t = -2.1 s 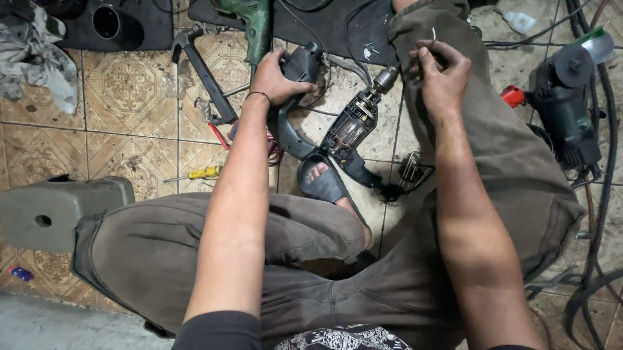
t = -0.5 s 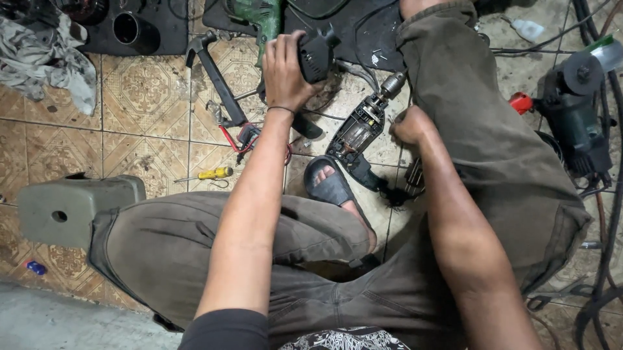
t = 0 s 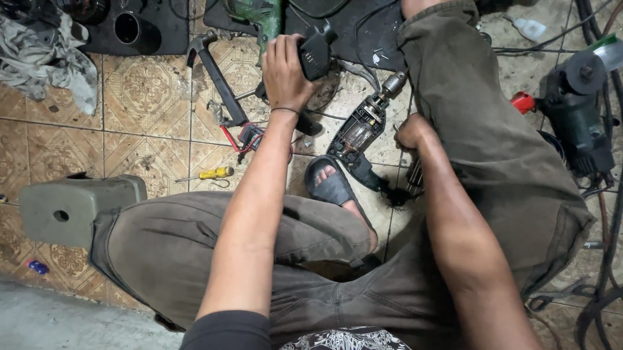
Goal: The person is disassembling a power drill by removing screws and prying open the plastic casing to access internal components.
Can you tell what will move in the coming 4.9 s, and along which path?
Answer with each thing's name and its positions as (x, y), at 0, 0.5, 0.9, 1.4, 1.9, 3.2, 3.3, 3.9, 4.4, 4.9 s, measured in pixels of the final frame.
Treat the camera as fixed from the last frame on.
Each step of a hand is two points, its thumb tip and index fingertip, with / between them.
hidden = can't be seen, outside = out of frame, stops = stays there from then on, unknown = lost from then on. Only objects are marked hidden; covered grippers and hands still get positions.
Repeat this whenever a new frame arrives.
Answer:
dark plastic drill casing half: (311, 64) (309, 79) (299, 87) (289, 82) (309, 82) (358, 95) (361, 95) (389, 73) (364, 80) (360, 88)
left hand: (324, 71)/(300, 37) (324, 92)/(301, 51) (309, 100)/(293, 68) (303, 88)/(283, 60) (300, 52)/(311, 58) (340, 52)/(364, 59) (343, 51)/(367, 58) (349, 31)/(367, 32) (320, 29)/(364, 6) (321, 25)/outside
right hand: (402, 138)/(410, 141) (403, 143)/(408, 142) (402, 145)/(404, 141) (361, 141)/(360, 132) (352, 113)/(350, 112) (384, 77)/(397, 54) (386, 71)/(417, 42) (403, 57)/(411, 40) (386, 76)/(395, 53) (382, 78)/(393, 55)

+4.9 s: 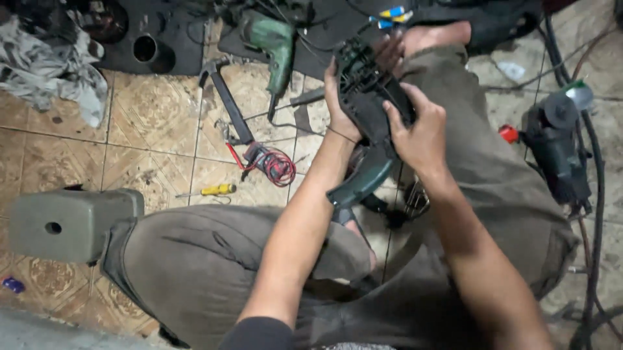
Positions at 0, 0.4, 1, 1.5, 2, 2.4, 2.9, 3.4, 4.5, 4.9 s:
dark plastic drill casing half: (370, 112) (416, 101) (390, 108) (404, 107) (418, 106) (429, 98) (469, 103) (360, 43) (324, 77) (324, 77)
left hand: (337, 54)/(388, 35) (353, 60)/(359, 38) (373, 58)/(405, 36) (376, 75)/(394, 59) (386, 73)/(393, 59) (398, 66)/(411, 49) (459, 102)/(441, 49) (334, 31)/(321, 29) (312, 144)/(318, 132) (289, 172)/(305, 144)
right hand: (390, 104)/(401, 84) (426, 85)/(438, 65) (409, 95)/(421, 69) (428, 96)/(438, 66) (435, 94)/(446, 67) (442, 91)/(451, 67) (438, 89)/(431, 76) (492, 75)/(466, 78) (349, 169)/(346, 160) (352, 173)/(343, 160)

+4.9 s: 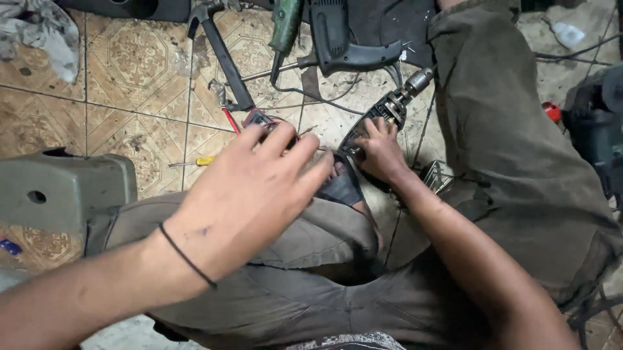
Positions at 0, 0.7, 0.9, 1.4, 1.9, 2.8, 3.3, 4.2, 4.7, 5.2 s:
left hand: (297, 181)/(319, 145) (298, 194)/(308, 154) (290, 190)/(303, 150) (293, 190)/(293, 154) (290, 198)/(295, 159) (290, 209)/(298, 186) (287, 217)/(289, 190) (296, 211)/(314, 169) stops
right hand: (361, 158)/(351, 142) (354, 153)/(354, 144) (354, 149)/(352, 141) (366, 123)/(359, 123) (406, 81)/(402, 80) (371, 89)/(367, 80) (394, 155)/(396, 141) (389, 137)/(383, 116) (391, 146)/(373, 118) (382, 142)/(373, 120)

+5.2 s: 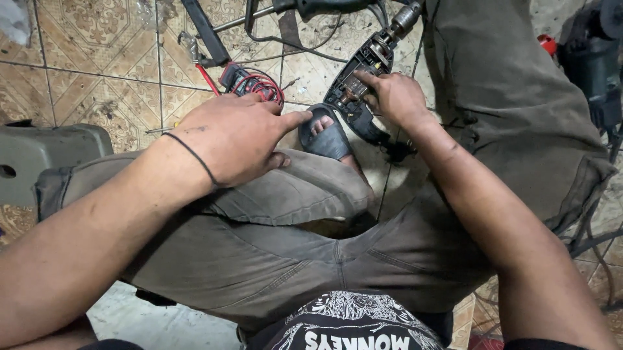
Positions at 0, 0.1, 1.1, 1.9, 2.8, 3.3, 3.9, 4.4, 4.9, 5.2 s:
left hand: (283, 160)/(301, 112) (283, 160)/(302, 113) (276, 162)/(291, 120) (281, 158)/(292, 124) (286, 160)/(289, 127) (288, 159)/(287, 134) stops
right hand: (370, 96)/(359, 73) (369, 96)/(360, 72) (413, 41)/(409, 29) (414, 52)/(400, 44) (404, 88)/(375, 46) (380, 105)/(356, 79) (375, 116)/(354, 82) (367, 129)/(343, 100) (368, 126)/(343, 99) (373, 128)/(349, 103)

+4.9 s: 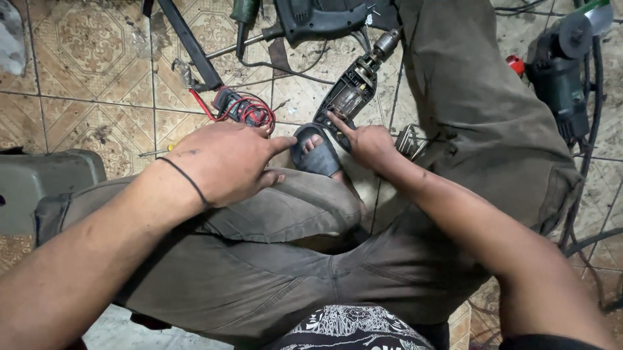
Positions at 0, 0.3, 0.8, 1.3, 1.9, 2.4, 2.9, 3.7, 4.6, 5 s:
right hand: (357, 141)/(332, 117) (361, 144)/(338, 120) (360, 143)/(337, 119) (355, 139)/(334, 119) (345, 144)/(326, 112) (348, 146)/(331, 117) (351, 147)/(330, 122) (379, 207)/(369, 187) (382, 162)/(373, 137) (382, 160)/(375, 138)

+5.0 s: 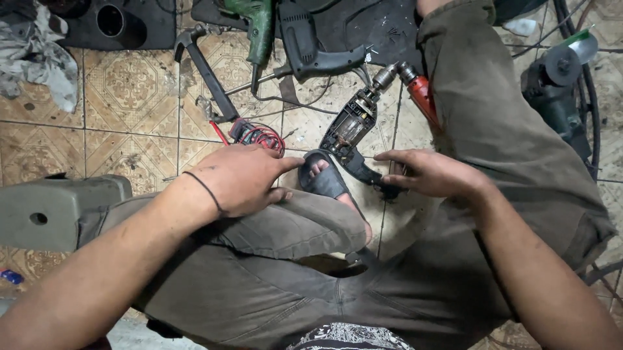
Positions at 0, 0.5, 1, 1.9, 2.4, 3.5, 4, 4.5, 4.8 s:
right hand: (385, 181)/(379, 160) (386, 181)/(381, 163) (385, 182)/(380, 164) (377, 196)/(368, 173) (355, 159)/(347, 150) (359, 161)/(352, 145) (355, 163)/(352, 155) (347, 148)/(341, 141) (344, 129)/(338, 125)

